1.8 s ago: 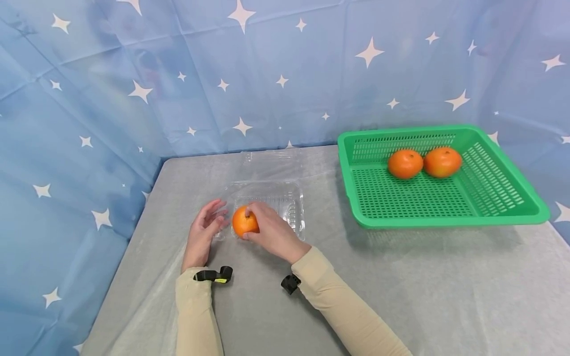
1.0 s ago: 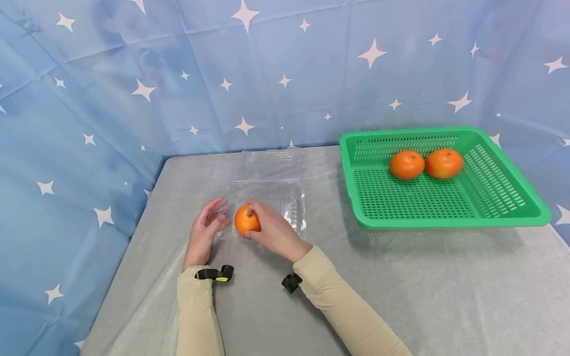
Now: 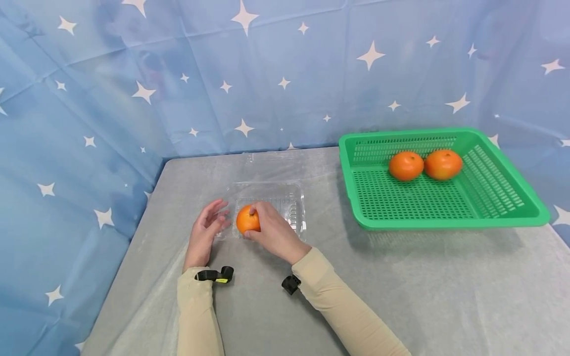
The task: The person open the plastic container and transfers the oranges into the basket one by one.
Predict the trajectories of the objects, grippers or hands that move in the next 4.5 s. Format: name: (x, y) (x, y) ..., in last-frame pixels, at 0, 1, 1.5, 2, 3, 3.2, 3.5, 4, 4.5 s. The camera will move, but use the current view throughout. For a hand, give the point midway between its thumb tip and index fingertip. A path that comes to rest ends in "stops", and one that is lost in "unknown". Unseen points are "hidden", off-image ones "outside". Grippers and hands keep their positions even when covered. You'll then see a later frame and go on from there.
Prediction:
orange: (249, 221) (251, 220) (252, 219) (252, 218) (252, 210) (256, 208) (258, 208) (264, 203) (268, 201)
right hand: (254, 224) (254, 225) (256, 223) (256, 219) (256, 210) (260, 208) (262, 207) (267, 201) (271, 200)

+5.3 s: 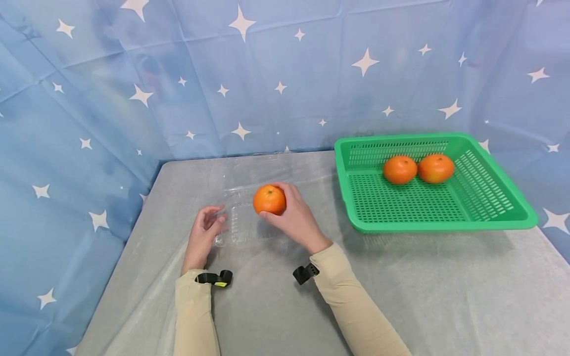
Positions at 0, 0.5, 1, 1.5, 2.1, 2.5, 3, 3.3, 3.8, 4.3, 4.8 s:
orange: (269, 201) (273, 196) (272, 198) (274, 195) (278, 192) (279, 191) (280, 191) (281, 189) (285, 186) (287, 183) (291, 181)
right hand: (273, 199) (276, 195) (275, 195) (277, 193) (281, 190) (282, 189) (283, 189) (284, 188) (288, 184) (291, 182) (296, 181)

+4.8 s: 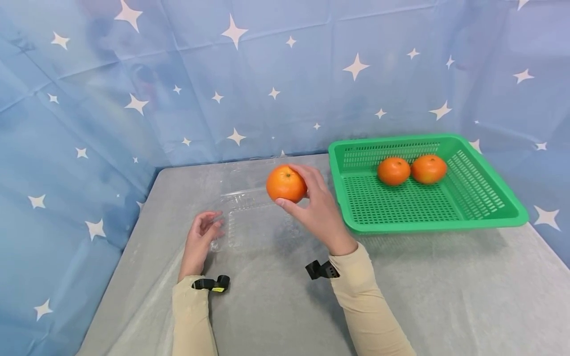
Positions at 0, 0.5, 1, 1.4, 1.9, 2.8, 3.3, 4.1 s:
orange: (286, 185) (291, 183) (301, 182) (311, 179) (318, 180) (330, 170) (345, 168) (357, 163)
right hand: (290, 184) (294, 182) (303, 182) (314, 178) (321, 179) (333, 171) (346, 170) (360, 165)

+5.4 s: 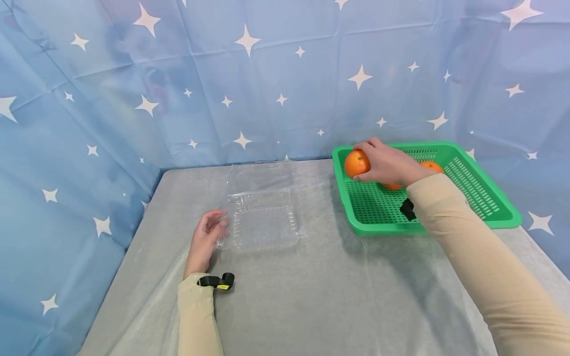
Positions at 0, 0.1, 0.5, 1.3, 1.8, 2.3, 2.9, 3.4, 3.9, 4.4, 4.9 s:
orange: (358, 164) (358, 164) (356, 167) (356, 173) (355, 175) stops
right hand: (361, 165) (360, 165) (359, 167) (360, 171) (361, 173) (360, 177) (360, 176) (362, 178) (363, 182) (364, 181) (363, 176)

